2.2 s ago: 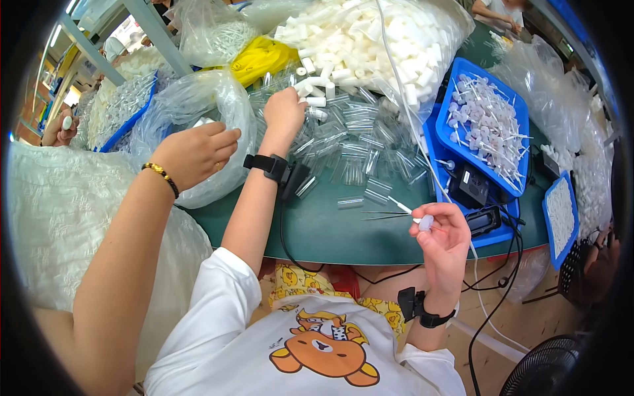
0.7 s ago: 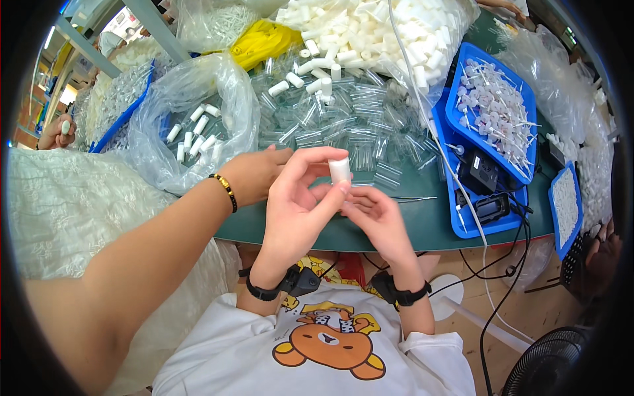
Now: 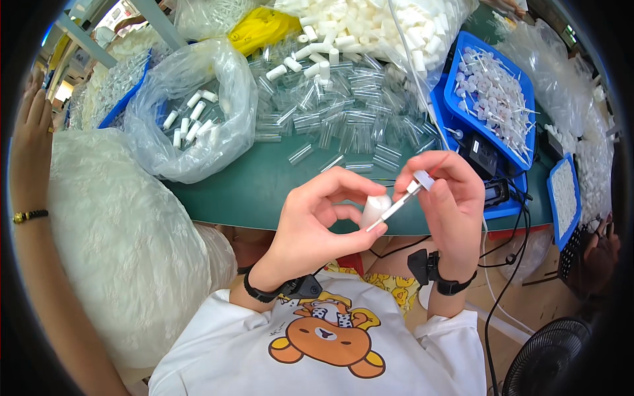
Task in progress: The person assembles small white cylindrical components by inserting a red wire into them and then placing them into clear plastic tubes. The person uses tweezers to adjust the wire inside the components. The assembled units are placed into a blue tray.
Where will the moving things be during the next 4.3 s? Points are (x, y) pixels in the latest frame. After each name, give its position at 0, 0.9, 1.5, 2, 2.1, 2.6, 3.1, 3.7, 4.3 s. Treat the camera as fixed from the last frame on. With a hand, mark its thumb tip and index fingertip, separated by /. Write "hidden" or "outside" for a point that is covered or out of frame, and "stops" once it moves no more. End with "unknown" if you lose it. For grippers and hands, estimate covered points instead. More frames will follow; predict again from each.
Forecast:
white stem with translucent cap and red wire: (413, 188) (403, 200) (398, 201) (395, 207) (396, 211) (394, 215) (391, 225) (412, 219) (418, 211)
white slit foam cylinder: (374, 211) (376, 215) (371, 206) (369, 209) (370, 211) (372, 215) (370, 224) (396, 220) (400, 209)
left hand: (380, 228)/(381, 191) (361, 229)/(371, 200) (354, 209)/(368, 190) (345, 207)/(368, 191) (341, 206)/(368, 194) (348, 214)/(371, 201) (363, 238)/(374, 206) (343, 199)/(337, 182) (311, 167)/(302, 153)
right hand: (428, 182)/(410, 163) (403, 215)/(400, 187) (395, 218)/(398, 188) (389, 227)/(399, 193) (391, 228)/(400, 200) (387, 231)/(401, 205) (382, 248)/(399, 222) (398, 223)/(402, 213) (406, 213)/(409, 202)

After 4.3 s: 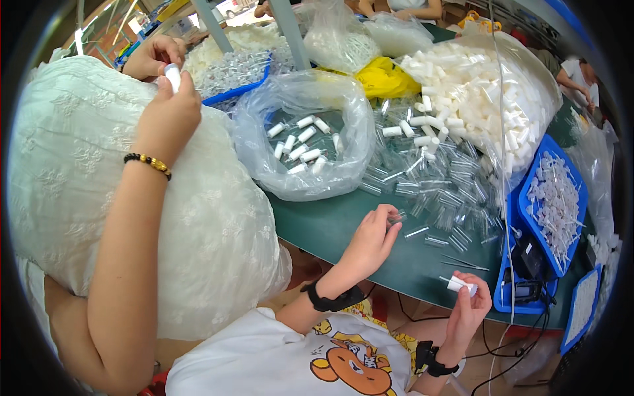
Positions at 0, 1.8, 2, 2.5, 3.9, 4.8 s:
white stem with translucent cap and red wire: (470, 289) (466, 273) (465, 278) (463, 286) (451, 299) (447, 298)
white slit foam cylinder: (457, 284) (447, 273) (445, 279) (440, 287) (430, 296) (427, 299)
clear plastic tube: (395, 218) (425, 273) (422, 280) (418, 286) (416, 294) (426, 298)
left hand: (399, 227)/(395, 213) (429, 286)/(433, 267) (425, 294)/(431, 276) (424, 300)/(432, 283) (420, 309)/(429, 292) (429, 312)/(436, 297)
right hand: (460, 288)/(466, 280) (441, 273)/(452, 263) (440, 280)/(450, 270) (439, 292)/(446, 283) (433, 303)/(444, 286) (438, 312)/(434, 286)

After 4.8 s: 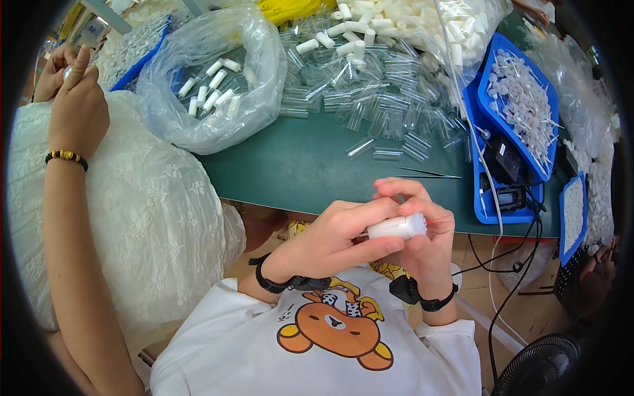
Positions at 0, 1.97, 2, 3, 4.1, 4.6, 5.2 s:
white stem with translucent cap and red wire: (417, 225) (400, 228) (399, 230) (379, 227) (373, 207) (376, 216) (376, 221)
white slit foam cylinder: (390, 230) (384, 240) (382, 241) (368, 240) (363, 233) (367, 243) (365, 247)
clear plastic tube: (386, 231) (383, 241) (381, 242) (368, 241) (362, 234) (367, 245) (365, 248)
left hand: (398, 247)/(403, 225) (393, 256)/(405, 226) (393, 257)/(406, 227) (401, 240)/(391, 240) (358, 194)/(362, 254) (348, 195)/(371, 264) (354, 194)/(367, 260)
right hand: (409, 245)/(395, 211) (423, 222)/(351, 226) (420, 225)/(352, 228) (392, 226)/(354, 236) (416, 224)/(366, 199) (345, 279)/(390, 207) (351, 277)/(381, 215)

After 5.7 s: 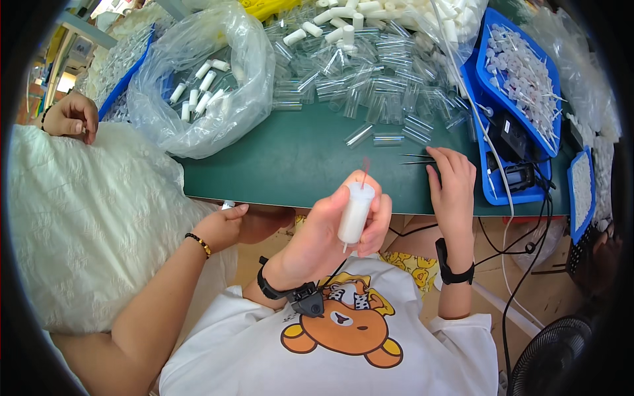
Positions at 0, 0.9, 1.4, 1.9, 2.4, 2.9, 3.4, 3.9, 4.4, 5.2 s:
white stem with translucent cap and red wire: (362, 192) (367, 193) (337, 160) (331, 164) (323, 188) (326, 197) (341, 205) (353, 201) (356, 214) (327, 192)
white slit foam cylinder: (354, 219) (361, 213) (350, 185) (347, 187) (354, 189) (357, 204) (371, 215) (378, 221) (380, 237) (348, 215)
clear plastic tube: (354, 220) (361, 214) (351, 187) (348, 188) (356, 189) (360, 205) (374, 216) (381, 223) (382, 238) (351, 217)
metal tweezers: (428, 159) (444, 207) (376, 254) (396, 254) (467, 236) (454, 223) (457, 243) (462, 275) (457, 290) (460, 234)
left hand: (334, 175)/(370, 211) (344, 175)/(371, 218) (322, 156)/(360, 164) (316, 161)/(353, 165) (342, 201)/(339, 175) (355, 221)/(345, 186) (377, 232)/(362, 193) (363, 235)/(368, 198) (370, 250)/(387, 198) (340, 225)/(343, 172)
right hand: (435, 167)/(435, 151) (442, 215)/(443, 194) (369, 263)/(360, 248) (377, 255)/(383, 234) (486, 252)/(480, 224) (475, 227)/(469, 212) (475, 246)/(469, 229) (486, 309)/(493, 273) (460, 333)/(480, 299) (489, 232)/(475, 223)

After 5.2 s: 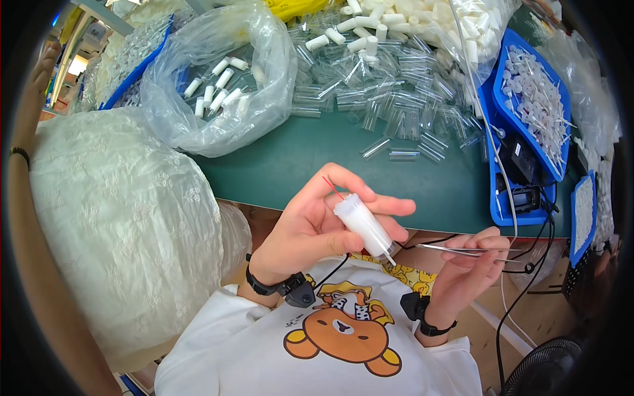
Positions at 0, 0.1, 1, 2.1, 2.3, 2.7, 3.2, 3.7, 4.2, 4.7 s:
white stem with translucent cap and red wire: (348, 206) (348, 206) (365, 203) (398, 269) (400, 242) (325, 148) hidden hidden hidden hidden
white slit foam cylinder: (368, 230) (367, 231) (377, 230) (385, 283) (392, 255) (319, 161) hidden hidden hidden hidden
clear plastic tube: (369, 232) (369, 233) (378, 232) (385, 284) (392, 256) (319, 162) hidden hidden hidden hidden
metal tweezers: (468, 252) (461, 258) (458, 264) (460, 298) (442, 269) (429, 186) (442, 176) (443, 174) (446, 180) (453, 190)
left hand: (359, 240)/(364, 187) (357, 238)/(364, 188) (361, 238)/(378, 181) (362, 288)/(391, 253) (379, 257)/(398, 216) (326, 163)/(320, 148) (249, 95)/(257, 94) (190, 144)/(199, 134) (317, 136)/(323, 123) (369, 169)/(363, 138)
right hand: (496, 252)/(482, 243) (490, 263)/(478, 249) (488, 274)/(472, 251) (360, 305)/(410, 263) (372, 271)/(410, 233) (437, 205)/(440, 184) (445, 202)/(452, 176) (443, 203)/(450, 183) (449, 207)/(462, 187) (563, 156)/(578, 135)

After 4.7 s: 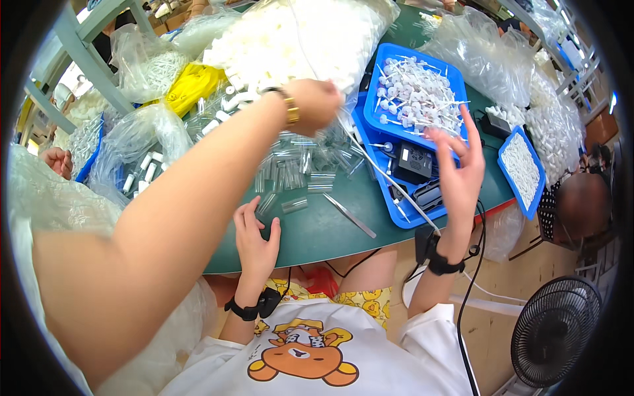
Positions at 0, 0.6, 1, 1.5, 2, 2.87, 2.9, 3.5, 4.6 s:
white stem with translucent cap and red wire: hidden hidden (422, 95) hidden hidden (300, 224) (302, 223) (320, 225) (299, 302)
white slit foam cylinder: hidden hidden hidden hidden hidden (246, 215) (246, 216) (267, 235) (291, 311)
left hand: (272, 223)/(258, 200) (272, 224)/(259, 202) (274, 226)/(261, 203) (274, 225)/(263, 205) (277, 226)/(263, 205) (239, 216)/(252, 199) (240, 216)/(251, 199) (262, 236)/(261, 219) (289, 317)/(286, 298)
right hand: (443, 140)/(456, 111) (417, 115)/(413, 112) (413, 93)/(410, 78) (286, 92)/(286, 90) (267, 83)/(269, 79) (304, 210)/(282, 191) (307, 210)/(285, 188) (316, 221)/(312, 203) (305, 302)/(291, 290)

